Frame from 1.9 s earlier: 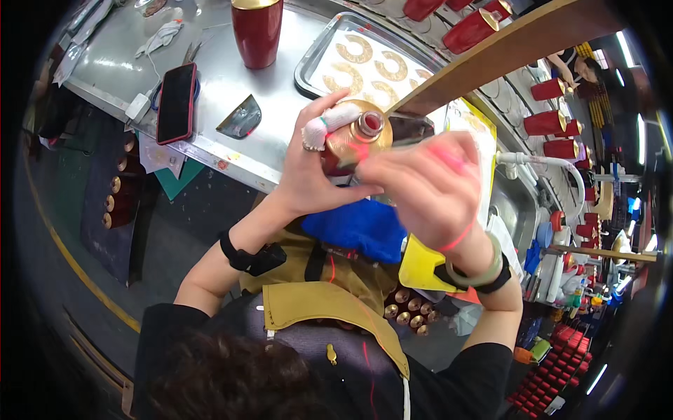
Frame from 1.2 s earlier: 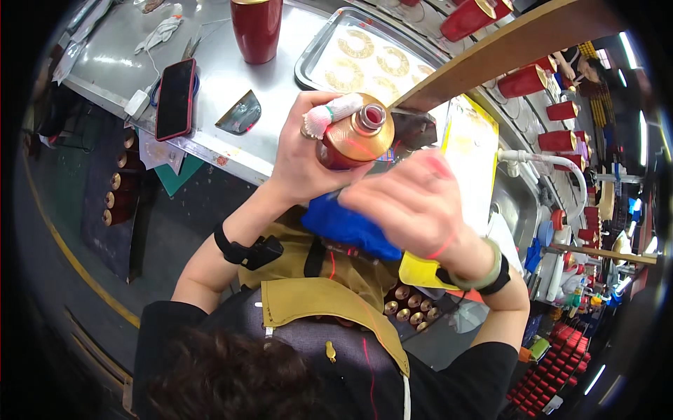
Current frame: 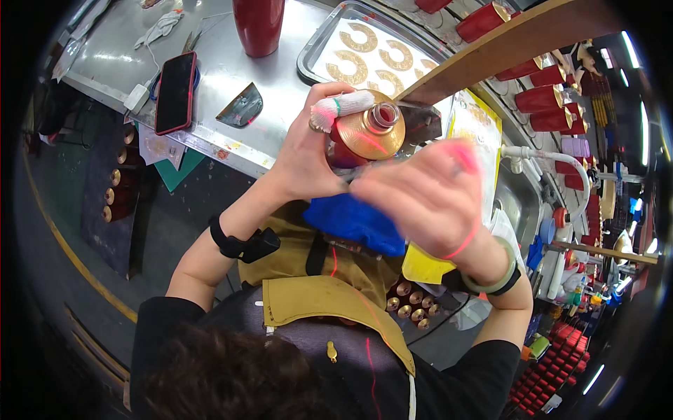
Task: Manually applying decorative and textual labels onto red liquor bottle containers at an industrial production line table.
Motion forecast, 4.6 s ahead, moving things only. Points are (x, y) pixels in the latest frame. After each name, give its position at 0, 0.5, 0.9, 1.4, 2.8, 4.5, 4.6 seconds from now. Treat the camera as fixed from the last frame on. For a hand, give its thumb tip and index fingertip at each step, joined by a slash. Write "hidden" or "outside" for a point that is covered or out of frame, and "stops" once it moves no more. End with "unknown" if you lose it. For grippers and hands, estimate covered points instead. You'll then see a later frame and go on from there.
red liquor bottle with gold shoulder: (363, 133) (370, 131) (362, 136) (365, 129) (373, 138) (377, 129) (375, 126)
black and green squeegee scraper: (352, 181) (386, 173) (391, 148) (384, 152) hidden (416, 135) (413, 131)
left hand: (372, 169)/(365, 102) (381, 158)/(363, 93) (372, 163)/(369, 94) (380, 158)/(359, 96) (387, 154)/(363, 101) (390, 143)/(364, 94) (391, 145)/(363, 95)
right hand: (387, 197)/(368, 183) (373, 217)/(356, 207) (411, 167)/(409, 146) (396, 191)/(383, 168) (395, 166)/(375, 159) (396, 174)/(371, 173) (401, 165)/(376, 162)

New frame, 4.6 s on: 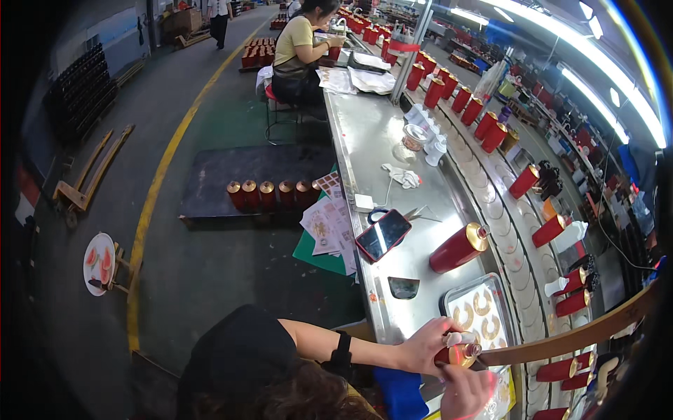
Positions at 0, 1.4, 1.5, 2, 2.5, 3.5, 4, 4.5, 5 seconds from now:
black and green squeegee scraper: (476, 365) (471, 365) (456, 372) (470, 370) (470, 369) (470, 366) (454, 371) (481, 372) (466, 360)
left hand: (451, 370)/(466, 336) (455, 366)/(472, 329) (454, 366)/(471, 332) (450, 370)/(473, 335) (453, 372)/(471, 334) (439, 372)/(462, 338) (441, 371)/(460, 334) (435, 370)/(463, 333) (437, 368)/(450, 337)
right hand: (456, 379)/(451, 368) (466, 370)/(467, 360) (457, 375)/(455, 364) (467, 375)/(463, 365) (451, 378)/(448, 373) (450, 377)/(448, 369) (450, 379)/(445, 374) (469, 371)/(480, 359) (458, 355)/(469, 345)

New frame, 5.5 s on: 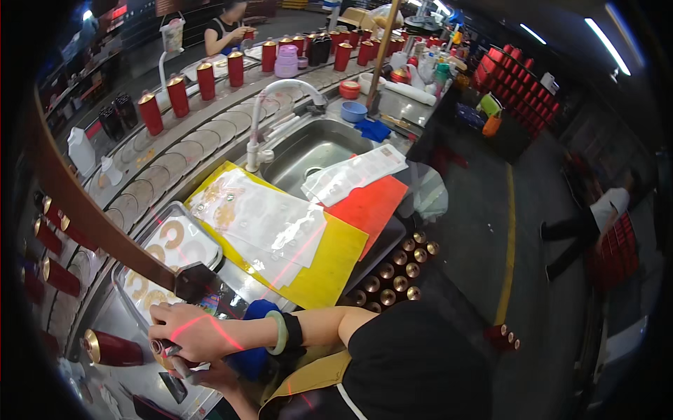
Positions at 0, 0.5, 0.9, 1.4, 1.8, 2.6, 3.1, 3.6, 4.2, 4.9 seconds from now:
red liquor bottle with gold shoulder: (168, 355) (177, 361) (169, 353) (184, 355) (186, 351) (191, 349) (177, 346) (234, 320) (210, 311) (225, 319)
black and green squeegee scraper: (177, 362) (169, 332) (175, 332) (183, 332) (191, 332) (148, 325) (221, 298) (234, 301) (252, 305) (294, 275)
left hand: (196, 348)/(170, 351) (191, 340)/(154, 357) (179, 355)/(160, 351) (178, 362)/(169, 355) (204, 335)/(163, 357) (218, 352)/(167, 345) (190, 347)/(160, 331) (196, 312)/(219, 297) (173, 304)/(188, 282) (227, 313)/(206, 307)
right hand: (175, 356)/(161, 342) (166, 348)/(155, 321) (197, 375)/(192, 370) (214, 379)/(198, 375) (191, 330)/(172, 320) (145, 325)/(136, 319) (204, 291)/(194, 289) (231, 301)/(220, 290) (243, 328)/(213, 286) (277, 293)/(260, 279)

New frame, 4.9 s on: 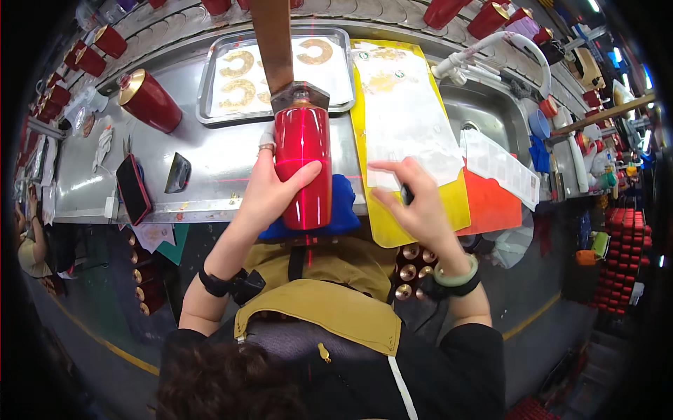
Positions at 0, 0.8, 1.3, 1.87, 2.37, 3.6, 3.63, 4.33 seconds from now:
black and green squeegee scraper: (406, 193) (453, 117) (469, 93) (355, 120) (350, 125) hidden hidden (351, 136)
clear label decal with gold characters: (385, 81) (428, 97) (440, 80) (305, 180) (304, 163) stops
left hand: (313, 161)/(293, 135) (320, 169)/(291, 136) (307, 160)/(290, 131) (242, 134)/(273, 123) (314, 193)/(284, 142) (318, 199)/(287, 149) (318, 199)/(287, 149) (306, 185)/(285, 144)
right hand: (375, 191)/(374, 164) (442, 119)/(449, 104) (455, 85)/(459, 81) (326, 129)/(313, 122) (309, 123)/(322, 105) unknown

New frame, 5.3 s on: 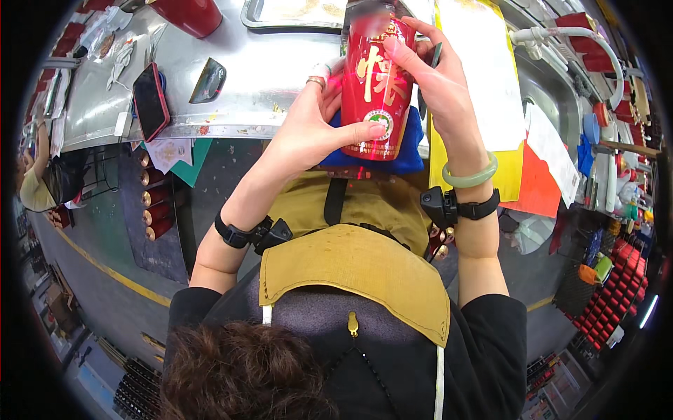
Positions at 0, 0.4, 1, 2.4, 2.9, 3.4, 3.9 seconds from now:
black and green squeegee scraper: (433, 58) (433, 58) (434, 58) (433, 59) (435, 76) stops
left hand: (383, 131)/(344, 66) (383, 131)/(344, 67) (376, 127)/(345, 64) (384, 157)/(341, 67) (382, 165)/(340, 70) (382, 170)/(340, 75) (385, 170)/(340, 74)

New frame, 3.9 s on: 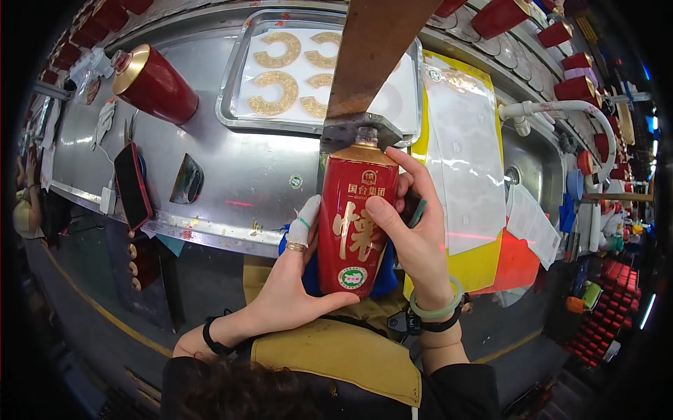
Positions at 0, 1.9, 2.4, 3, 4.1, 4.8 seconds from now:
red liquor bottle with gold shoulder: (356, 217) (357, 218) (356, 219) (355, 218) (356, 233) (353, 210)
black and green squeegee scraper: (415, 211) (415, 212) (414, 206) (451, 173) (403, 205) (399, 235)
clear label decal with gold characters: (357, 226) (357, 227) (357, 223) (358, 217) (359, 230) (355, 206)
left hand: (358, 299)/(317, 197) (357, 299)/(317, 197) (356, 293)/(317, 194) (356, 287)/(316, 189) (308, 271)/(330, 175) (336, 249)/(315, 187)
right hand: (361, 206)/(387, 154) (364, 204)/(386, 154) (364, 200)/(386, 150) (452, 180)/(456, 153) (410, 196)/(417, 179) (355, 250)/(387, 182)

